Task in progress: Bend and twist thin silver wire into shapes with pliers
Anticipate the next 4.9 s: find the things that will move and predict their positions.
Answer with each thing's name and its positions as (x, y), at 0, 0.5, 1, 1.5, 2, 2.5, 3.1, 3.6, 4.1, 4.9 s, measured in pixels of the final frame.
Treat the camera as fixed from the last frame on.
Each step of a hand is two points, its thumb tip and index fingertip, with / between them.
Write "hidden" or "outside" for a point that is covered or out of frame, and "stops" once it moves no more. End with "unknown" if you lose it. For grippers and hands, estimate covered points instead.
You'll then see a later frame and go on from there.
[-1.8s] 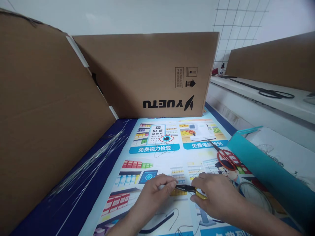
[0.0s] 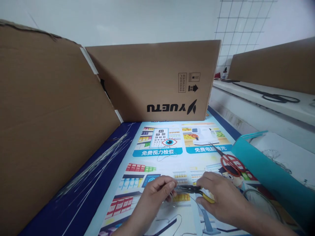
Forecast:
yellow-handled needle-nose pliers: (195, 189) (195, 191) (196, 193) (195, 193) (194, 196) (195, 196) (194, 199) (195, 202) (194, 197) (195, 197)
looped silver wire shape: (172, 197) (173, 198) (173, 198) (173, 199) (173, 202) (173, 203) (172, 206) (173, 210) (175, 204) (176, 204)
left hand: (175, 182)/(177, 187) (175, 183)/(177, 185) (177, 185)/(178, 186) (176, 186)/(177, 187) (175, 185)/(178, 188) (174, 185)/(177, 186) (176, 188)/(178, 191) (178, 192)/(181, 194) (178, 187)/(179, 187) (177, 184)/(180, 186)
right hand: (202, 197)/(197, 188) (201, 199)/(198, 191) (201, 200)/(198, 193) (200, 203)/(199, 197) (199, 207)/(197, 198) (199, 207)/(196, 196) (197, 210)/(193, 199) (196, 214)/(196, 205) (196, 208)/(199, 203) (196, 210)/(201, 206)

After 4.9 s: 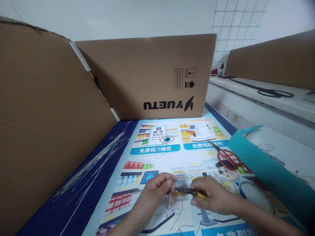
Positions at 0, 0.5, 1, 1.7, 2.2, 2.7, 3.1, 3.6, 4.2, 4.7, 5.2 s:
yellow-handled needle-nose pliers: (192, 191) (194, 188) (194, 185) (196, 184) (197, 193) (186, 207) (186, 212) (192, 182) (194, 176) (191, 181) (196, 176)
looped silver wire shape: (173, 198) (176, 197) (179, 192) (178, 189) (167, 179) (166, 181) (165, 179) (173, 188) (164, 178) (170, 179) (168, 183)
short curved silver wire piece: hidden hidden hidden hidden hidden (184, 228) (181, 225) (190, 194) (186, 191) stops
left hand: (174, 179)/(177, 181) (176, 186)/(178, 183) (177, 212)/(180, 175) (177, 187)/(178, 177) (164, 173)/(164, 170) (165, 172)/(166, 171) (163, 172)/(165, 169) (173, 183)/(177, 181) (159, 171)/(162, 172) (166, 178)/(168, 178) (162, 175)/(166, 175)
right hand: (194, 203)/(198, 199) (194, 201)/(199, 199) (196, 198)/(200, 196) (199, 198)/(202, 196) (201, 201)/(201, 194) (194, 208)/(193, 208) (196, 207)/(193, 212) (199, 184)/(198, 182) (195, 185)/(196, 181) (190, 190)/(194, 191) (198, 183)/(197, 179)

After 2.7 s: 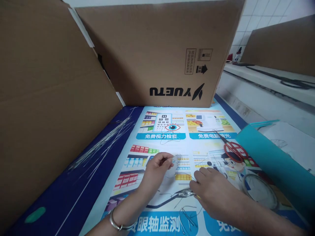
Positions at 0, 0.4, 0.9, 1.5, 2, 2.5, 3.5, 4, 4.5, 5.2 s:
yellow-handled needle-nose pliers: (191, 191) (190, 196) (198, 170) (201, 164) (197, 169) (203, 165) (203, 165) stops
looped silver wire shape: (172, 166) (171, 164) (180, 173) (171, 164) (177, 164) (175, 168) (179, 169) (182, 172) (184, 176) (185, 180)
short curved silver wire piece: (188, 209) (185, 206) (196, 181) (192, 177) (192, 177) (192, 178) (192, 177) (194, 177) stops
left hand: (172, 158)/(173, 157) (170, 157)/(172, 155) (180, 169)/(184, 167) (167, 157)/(170, 157) (174, 163)/(175, 163) (170, 161)/(174, 160) (177, 162)/(174, 162) (175, 162)/(177, 168) (182, 168)/(182, 171) (183, 172)/(183, 178)
right hand: (198, 193)/(197, 193) (200, 192)/(198, 196) (205, 172)/(204, 170) (202, 173)/(202, 169) (196, 177)/(199, 178) (204, 171)/(204, 167) (204, 171)/(205, 169) (204, 172)/(203, 168) (205, 173)/(204, 170) (205, 175)/(204, 172)

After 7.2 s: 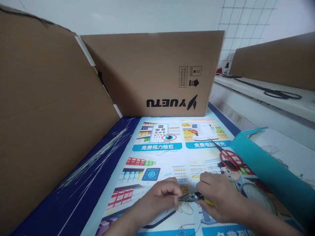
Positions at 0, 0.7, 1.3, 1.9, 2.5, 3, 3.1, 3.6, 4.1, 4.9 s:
yellow-handled needle-nose pliers: (196, 197) (195, 186) (191, 185) (196, 184) (197, 185) (201, 177) (201, 177) (203, 179) (199, 196) (201, 185)
looped silver wire shape: (183, 205) (181, 194) (176, 183) (177, 189) (179, 194) (183, 200) (185, 202) (181, 192) (182, 196) (180, 189)
left hand: (182, 200)/(180, 207) (178, 187)/(177, 195) (174, 177)/(176, 185) (176, 180)/(177, 187) (176, 179)/(178, 187) (182, 187)/(181, 193) (184, 191)/(183, 197) (176, 181)/(174, 187) (177, 186)/(176, 193) (175, 178)/(173, 186)
right hand: (199, 202)/(203, 197) (199, 193)/(199, 187) (189, 200)/(192, 182) (193, 201)/(197, 178) (194, 198)/(197, 179) (195, 194)/(199, 174) (196, 196)/(197, 174) (205, 183)/(209, 190) (202, 198)/(203, 209) (201, 192)/(210, 196)

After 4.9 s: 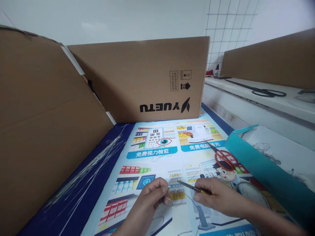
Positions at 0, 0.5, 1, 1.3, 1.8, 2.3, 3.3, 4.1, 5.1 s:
yellow-handled needle-nose pliers: (196, 189) (195, 186) (195, 187) (196, 189) (196, 190) (194, 190) (194, 191) (192, 191) (191, 196)
looped silver wire shape: (173, 195) (171, 193) (170, 187) (173, 193) (172, 198) (170, 199) (168, 203) stops
left hand: (168, 184)/(167, 192) (167, 181)/(166, 189) (169, 185)/(171, 176) (170, 189)/(176, 183) (171, 192)/(175, 195) (174, 196)/(174, 197) (172, 194)/(175, 199) (177, 198)/(174, 200) (174, 199)/(173, 201)
right hand: (195, 196)/(205, 200) (194, 193)/(201, 196) (194, 195)/(201, 196) (195, 197)/(202, 198) (196, 199)/(201, 199) (194, 198)/(198, 198) (194, 200)/(197, 198) (192, 199)/(199, 201) (193, 205)/(195, 199)

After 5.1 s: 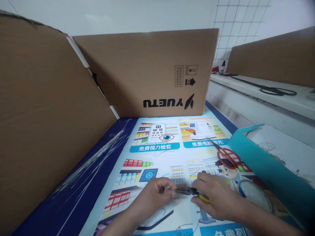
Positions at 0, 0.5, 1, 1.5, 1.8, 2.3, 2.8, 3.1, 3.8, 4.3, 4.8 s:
yellow-handled needle-nose pliers: (193, 191) (193, 193) (192, 190) (191, 188) (191, 189) (191, 190) (192, 186) (192, 206) (195, 209) (195, 206) (194, 194)
looped silver wire shape: (171, 195) (171, 197) (170, 192) (170, 189) (170, 189) (170, 189) (172, 184) (162, 172) (161, 171) (162, 172) (163, 173)
bent silver wire strand: hidden hidden hidden hidden hidden hidden hidden hidden (182, 214) (181, 211) (178, 201)
left hand: (176, 193)/(175, 194) (176, 195)/(175, 197) (174, 190)/(175, 191) (171, 188)/(174, 190) (171, 188)/(173, 190) (174, 188)/(173, 193) (173, 181)/(174, 189) (160, 169)/(162, 176) (160, 168)/(163, 172) (161, 169)/(162, 176) (163, 171)/(163, 181)
right hand: (195, 200)/(197, 194) (195, 201)/(197, 196) (195, 196)/(197, 192) (194, 194)/(195, 191) (195, 194)/(195, 192) (194, 195)/(195, 192) (195, 192)/(195, 188) (197, 213)/(199, 206) (202, 209)/(202, 208) (204, 200)/(201, 202) (201, 193)/(204, 195)

